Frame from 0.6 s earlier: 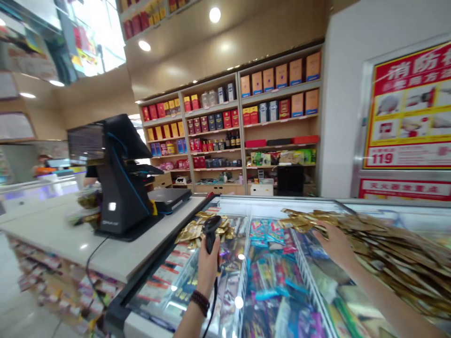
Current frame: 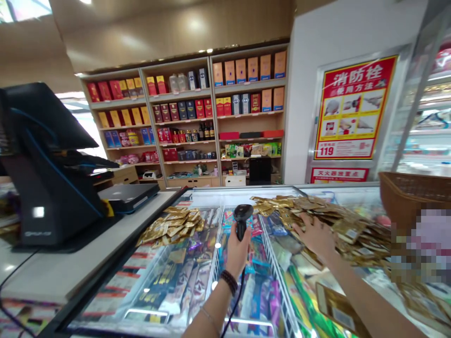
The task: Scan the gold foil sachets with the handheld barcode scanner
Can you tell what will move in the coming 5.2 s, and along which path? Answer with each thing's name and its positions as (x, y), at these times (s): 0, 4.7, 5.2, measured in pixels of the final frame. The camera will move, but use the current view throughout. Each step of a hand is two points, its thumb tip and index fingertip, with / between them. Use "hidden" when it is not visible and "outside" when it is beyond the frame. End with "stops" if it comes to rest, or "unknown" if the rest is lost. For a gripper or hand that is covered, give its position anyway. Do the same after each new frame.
right hand: (296, 222)/(302, 215) (263, 227)/(270, 221) (271, 219)/(276, 223)

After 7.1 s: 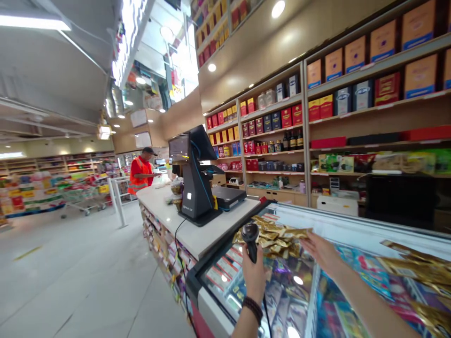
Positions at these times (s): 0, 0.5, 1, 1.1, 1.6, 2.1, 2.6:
black handheld barcode scanner: (250, 238) (260, 240) (330, 249) (365, 263) (376, 278) (391, 285) (411, 302)
left hand: (261, 243)/(254, 244) (270, 247)/(264, 250) (355, 268)/(335, 266) (395, 287)/(369, 281) (411, 300)/(385, 301) (430, 316)/(398, 309) (450, 337)/(413, 321)
right hand: (302, 231)/(306, 232) (334, 241)/(330, 246) outside outside outside unknown

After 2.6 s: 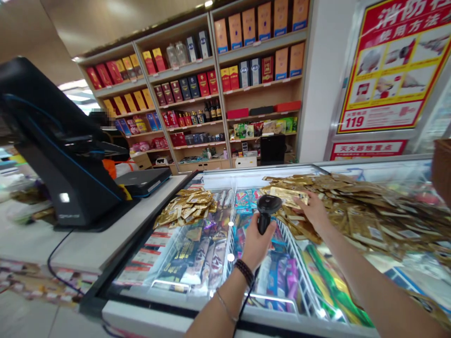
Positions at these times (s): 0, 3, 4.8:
black handheld barcode scanner: (267, 209) hidden (167, 226)
right hand: (290, 196)/(299, 193) (304, 198)/(308, 195) (213, 193)/(216, 191)

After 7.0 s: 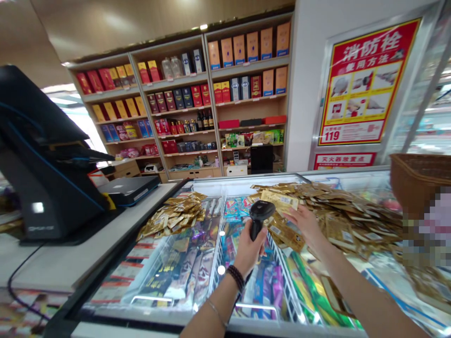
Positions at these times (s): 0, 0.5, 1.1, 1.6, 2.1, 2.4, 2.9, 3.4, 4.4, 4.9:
black handheld barcode scanner: (260, 215) (262, 215) (232, 212) (137, 236) (154, 232) (198, 208) (251, 211) (258, 216) (263, 219) (207, 219)
gold foil sachet: (280, 201) (278, 207) (269, 206) (207, 199) hidden hidden hidden hidden hidden hidden
gold foil sachet: hidden hidden hidden hidden hidden hidden (282, 221) (286, 209) (288, 205) hidden
left hand: (269, 226)/(261, 228) (271, 227)/(263, 231) (239, 217)/(236, 223) (146, 237)/(149, 244) (160, 234)/(161, 243) (207, 213)/(203, 221) (261, 218)/(253, 223) (269, 226)/(260, 227) (273, 229)/(264, 228) (214, 222)/(212, 228)
right hand: (285, 206)/(286, 207) (279, 209)/(282, 211) (275, 209)/(277, 207) (210, 201)/(214, 199) (233, 200)/(234, 199) (291, 202)/(287, 201) (289, 230)/(287, 215) (294, 208)/(299, 209) (293, 205)/(298, 207) unknown

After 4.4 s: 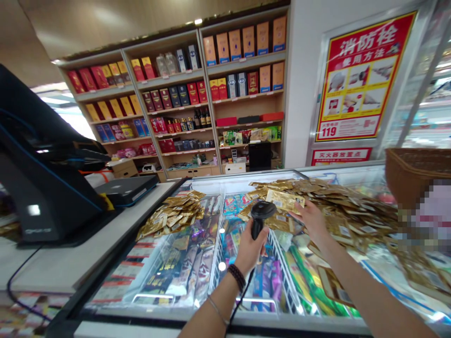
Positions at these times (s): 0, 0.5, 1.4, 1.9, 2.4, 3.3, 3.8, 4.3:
black handheld barcode scanner: (261, 215) (205, 217) (153, 234) (215, 206) (233, 210) (269, 219) (243, 214) (151, 238)
gold foil sachet: hidden hidden hidden (273, 219) (282, 210) hidden hidden hidden
left hand: (270, 225)/(262, 224) (212, 220)/(211, 226) (161, 235)/(162, 242) (219, 211)/(215, 218) unknown

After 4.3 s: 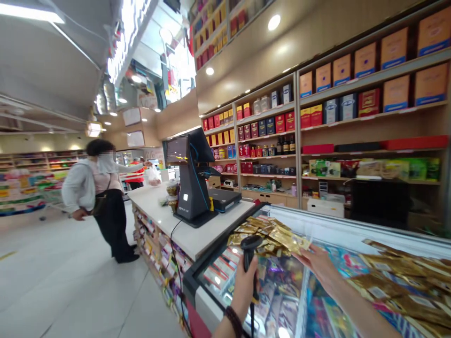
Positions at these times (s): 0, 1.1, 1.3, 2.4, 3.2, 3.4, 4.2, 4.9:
black handheld barcode scanner: (249, 249) (351, 258) (380, 278) (401, 299) (429, 320) (430, 320) (277, 251) (273, 245)
gold foil sachet: hidden (429, 326) (430, 321) outside outside outside (341, 257) hidden
left hand: (257, 254)/(254, 260) (377, 275)/(357, 279) (410, 297)/(386, 298) (439, 333)/(404, 319) outside outside (289, 259)/(281, 263) (284, 253)/(276, 261)

